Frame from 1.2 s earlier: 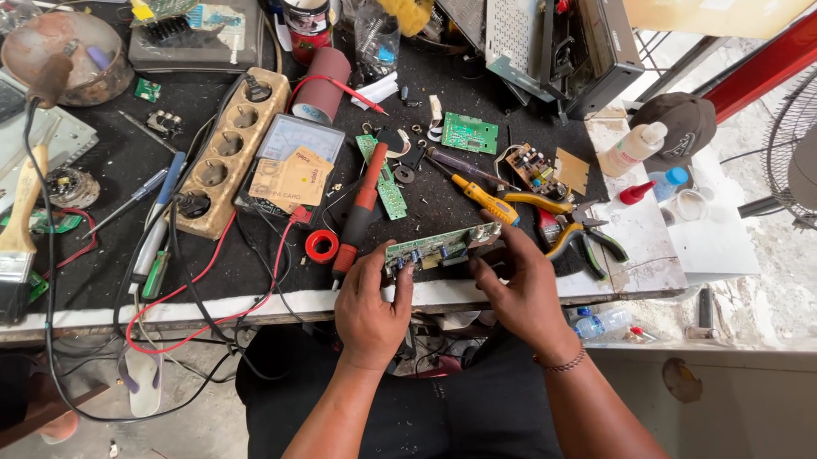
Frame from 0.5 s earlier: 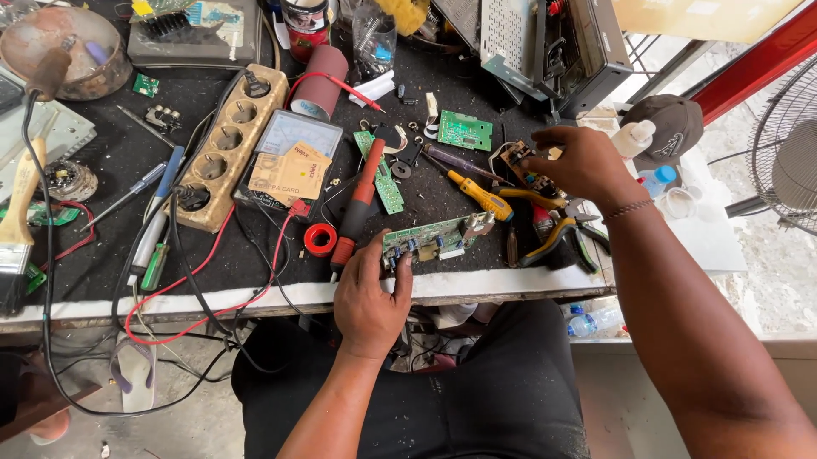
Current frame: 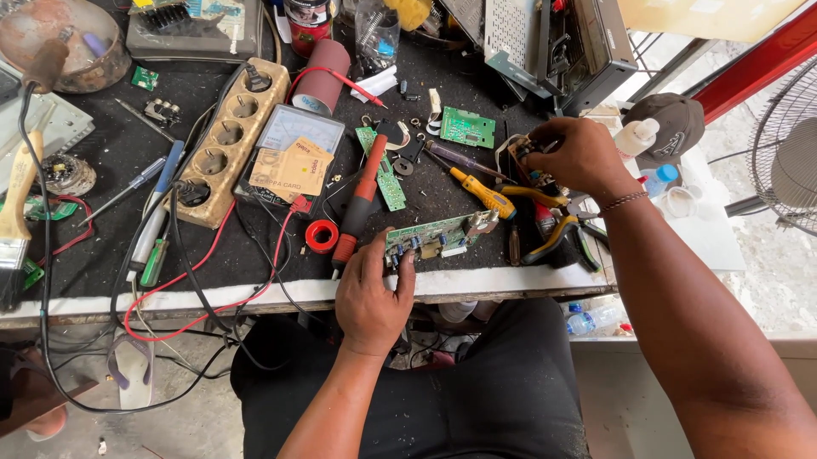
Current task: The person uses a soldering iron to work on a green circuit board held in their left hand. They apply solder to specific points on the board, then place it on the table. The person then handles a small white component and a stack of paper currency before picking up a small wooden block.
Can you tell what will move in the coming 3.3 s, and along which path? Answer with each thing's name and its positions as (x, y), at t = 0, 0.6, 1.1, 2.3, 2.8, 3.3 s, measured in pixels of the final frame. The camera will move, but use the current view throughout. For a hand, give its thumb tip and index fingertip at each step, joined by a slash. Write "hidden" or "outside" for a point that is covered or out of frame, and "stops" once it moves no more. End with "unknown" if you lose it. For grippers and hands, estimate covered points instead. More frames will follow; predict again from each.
large green circuit board: (440, 237) (443, 240) (440, 239) (423, 226) (411, 226) (411, 226)
brown circuit board with white wires: (534, 166) (535, 170) (538, 142) (511, 227) (478, 237) (424, 236)
left hand: (409, 253)/(389, 228) (410, 253)/(390, 229) (411, 255)/(391, 230) (410, 248)/(374, 210) (420, 265)/(393, 226) (422, 270)/(381, 222)
right hand: (525, 160)/(533, 139) (525, 150)/(535, 130) (518, 165)/(535, 117) (516, 218)/(532, 205) (490, 231)/(498, 211) (479, 221)/(464, 213)

